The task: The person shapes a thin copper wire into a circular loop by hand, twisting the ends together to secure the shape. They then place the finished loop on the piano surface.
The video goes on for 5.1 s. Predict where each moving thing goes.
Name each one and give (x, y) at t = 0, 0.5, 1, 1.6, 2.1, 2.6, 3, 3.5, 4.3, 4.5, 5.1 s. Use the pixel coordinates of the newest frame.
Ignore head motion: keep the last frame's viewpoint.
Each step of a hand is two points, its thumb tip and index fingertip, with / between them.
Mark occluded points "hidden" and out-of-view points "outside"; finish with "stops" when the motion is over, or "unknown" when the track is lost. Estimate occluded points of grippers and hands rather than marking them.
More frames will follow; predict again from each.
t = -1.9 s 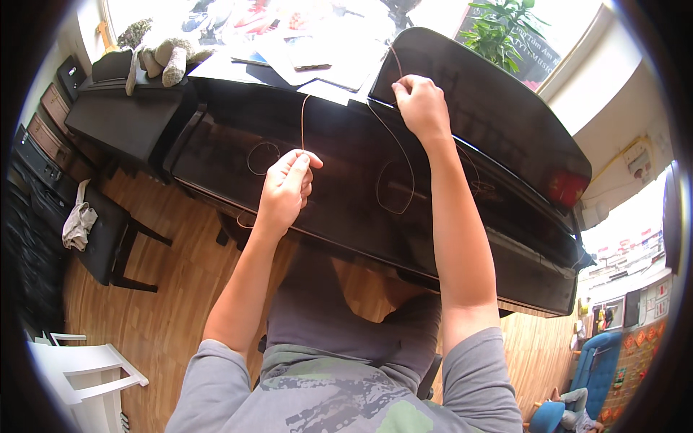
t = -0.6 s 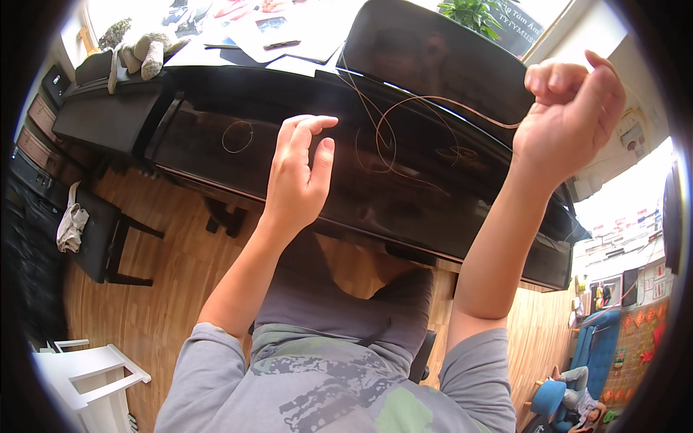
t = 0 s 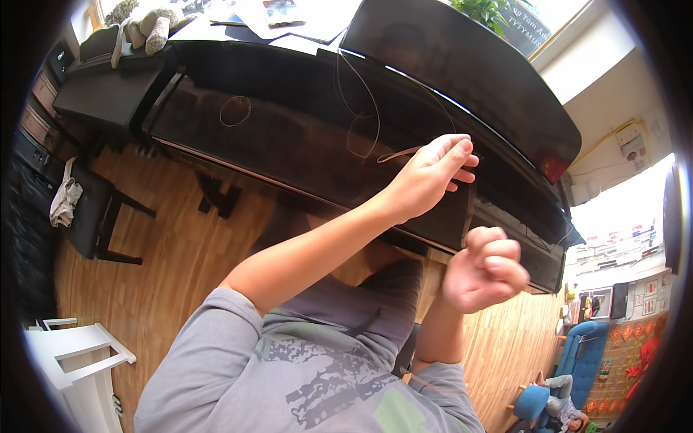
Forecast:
thin copper wire: (468, 200) (444, 219) (350, 264) (247, 267) (248, 275) (258, 280) (216, 251) (158, 219) (182, 250) (180, 244) (178, 242)
left hand: (461, 139)/(469, 143) (405, 217)/(403, 207) (346, 308)/(342, 290) (237, 275)/(246, 272) (228, 284)/(233, 286) (214, 260)/(236, 252) (199, 242)/(208, 226) (154, 229)/(158, 213) (174, 249)/(179, 246) (177, 243)/(184, 239) (175, 239)/(183, 234)
right hand: (506, 299)/(495, 258) (404, 313)/(404, 290) (360, 275)/(356, 265) (257, 264)/(250, 261) (257, 325)/(238, 282) (263, 300)/(270, 294) (212, 270)/(217, 274) (176, 238)/(179, 236) (180, 227)/(181, 225) (200, 214)/(198, 210) (192, 216)/(192, 214)

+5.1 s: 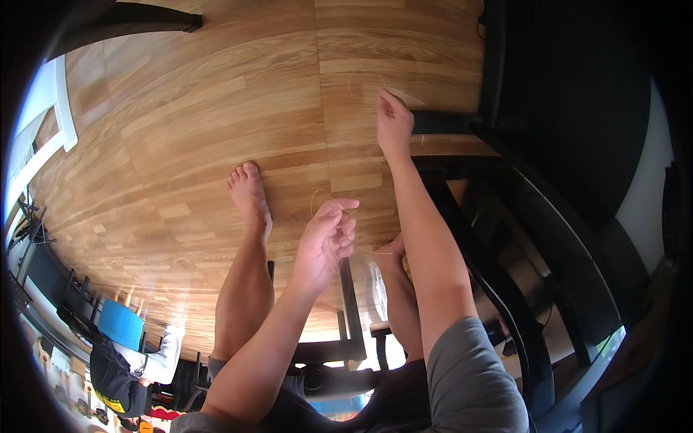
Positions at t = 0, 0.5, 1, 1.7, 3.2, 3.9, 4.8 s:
thin copper wire: (327, 214) (333, 302) outside hidden outside outside outside
coiled silver wire: (368, 92) (390, 306) outside outside stops
left hand: (331, 211)/(353, 205) (352, 279)/(350, 271) outside unknown
right hand: (381, 102)/(382, 92) (413, 274)/(414, 265) outside outside (436, 431)/outside (448, 430)/(445, 430) outside

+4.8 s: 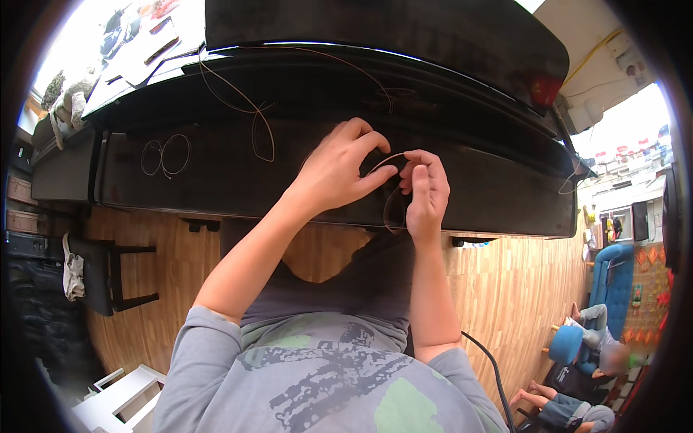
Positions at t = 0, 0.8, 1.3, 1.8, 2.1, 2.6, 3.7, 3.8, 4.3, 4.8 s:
thin copper wire: (392, 173) (400, 176) (401, 232) (428, 195) (427, 218) (367, 271) (362, 251) (368, 256) (371, 271) (371, 216)
left hand: (391, 175)/(381, 152) (353, 189)/(354, 139) (342, 181)/(354, 168) (346, 196)/(351, 183) (371, 250)/(364, 228) (310, 261)/(314, 256) (339, 260)/(351, 230) (336, 257)/(353, 238) (378, 245)/(370, 250) (335, 184)/(344, 201)
right hand: (419, 166)/(409, 160) (418, 174)/(413, 153) (420, 202)/(428, 169) (386, 188)/(387, 173) (366, 217)/(366, 203) (378, 289)/(382, 267) (376, 251)/(379, 242) (386, 248)/(380, 252) (381, 242)/(383, 246) (450, 245)/(437, 243)

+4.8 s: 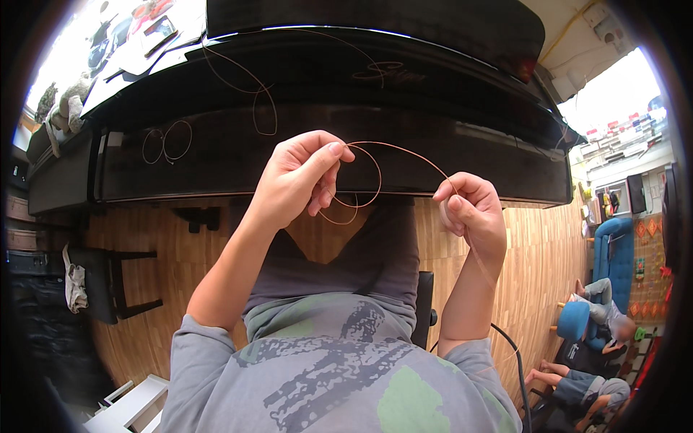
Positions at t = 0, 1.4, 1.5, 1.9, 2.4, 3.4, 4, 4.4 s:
thin copper wire: (374, 171) (365, 155) (368, 154) (373, 149) (386, 153) (378, 156) (378, 160) (387, 162)
left hand: (337, 142)/(346, 160) (318, 144)/(333, 155) (321, 144)/(337, 155) (328, 139)/(342, 147) (338, 144)/(352, 153) (354, 153)/(369, 159) (342, 149)/(350, 159) (356, 165)/(358, 173)
right hand: (452, 193)/(439, 193) (451, 123)/(443, 121) (450, 126)/(442, 122) (449, 130)/(439, 125) (441, 134)/(432, 129) (402, 153)/(381, 171) (489, 147)/(464, 147) (431, 160)/(420, 162)

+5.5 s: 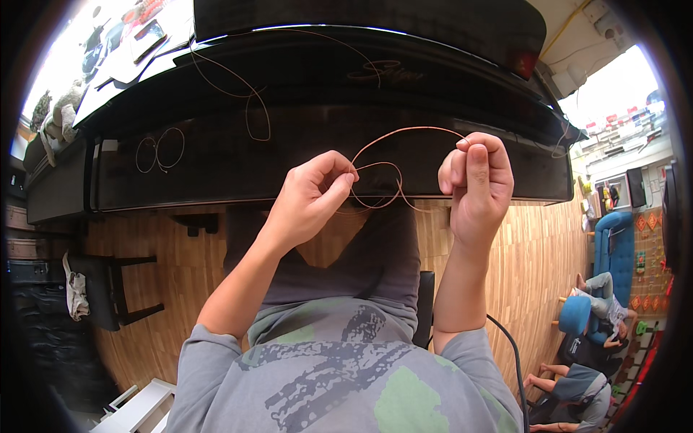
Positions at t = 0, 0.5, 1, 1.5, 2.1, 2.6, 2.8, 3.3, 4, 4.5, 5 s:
thin copper wire: (390, 168) (383, 190) (385, 212) (386, 213) (374, 179) (374, 172) (368, 165) (388, 185) (373, 233) (379, 211) (350, 235)
left hand: (349, 178)/(350, 181) (340, 181)/(352, 180) (356, 216)/(367, 206) (362, 215)/(369, 193) (283, 183)/(310, 175) (339, 188)/(350, 161) (340, 200)/(350, 151) (321, 222)/(329, 212) (351, 236)/(363, 222) (307, 187)/(316, 182) (343, 234)/(344, 238)
right hand: (474, 148)/(458, 146) (408, 222)/(413, 179) (451, 216)/(463, 179) (412, 202)/(417, 202) (410, 183)/(416, 186) (415, 171)/(408, 183) (417, 165)/(407, 179) (434, 156)/(429, 184) (376, 168)/(379, 201) (382, 184)/(383, 187) (352, 224)/(358, 220)

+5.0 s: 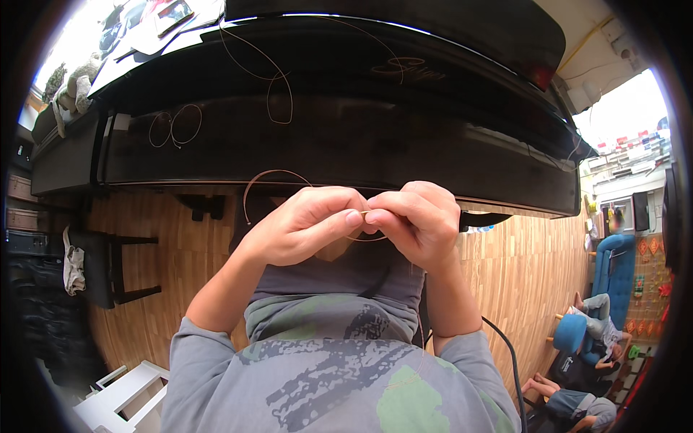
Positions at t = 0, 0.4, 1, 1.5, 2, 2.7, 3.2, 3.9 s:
thin copper wire: (366, 222) (373, 217) (364, 247) (315, 176) (309, 160) (368, 175) (383, 181) (400, 156)
left hand: (360, 220)/(359, 225) (353, 238)/(339, 228) (340, 258)/(333, 264) (266, 137)/(286, 177) (252, 114)/(270, 149) (341, 142)/(355, 170) (370, 156)/(377, 159) (389, 136)/(403, 144)
right hand: (370, 211)/(376, 208) (395, 210)/(393, 200) (380, 241)/(375, 227) (342, 201)/(356, 189) (342, 202)/(329, 194) (400, 163)/(376, 173) (405, 154)/(390, 182) (420, 124)/(408, 146)

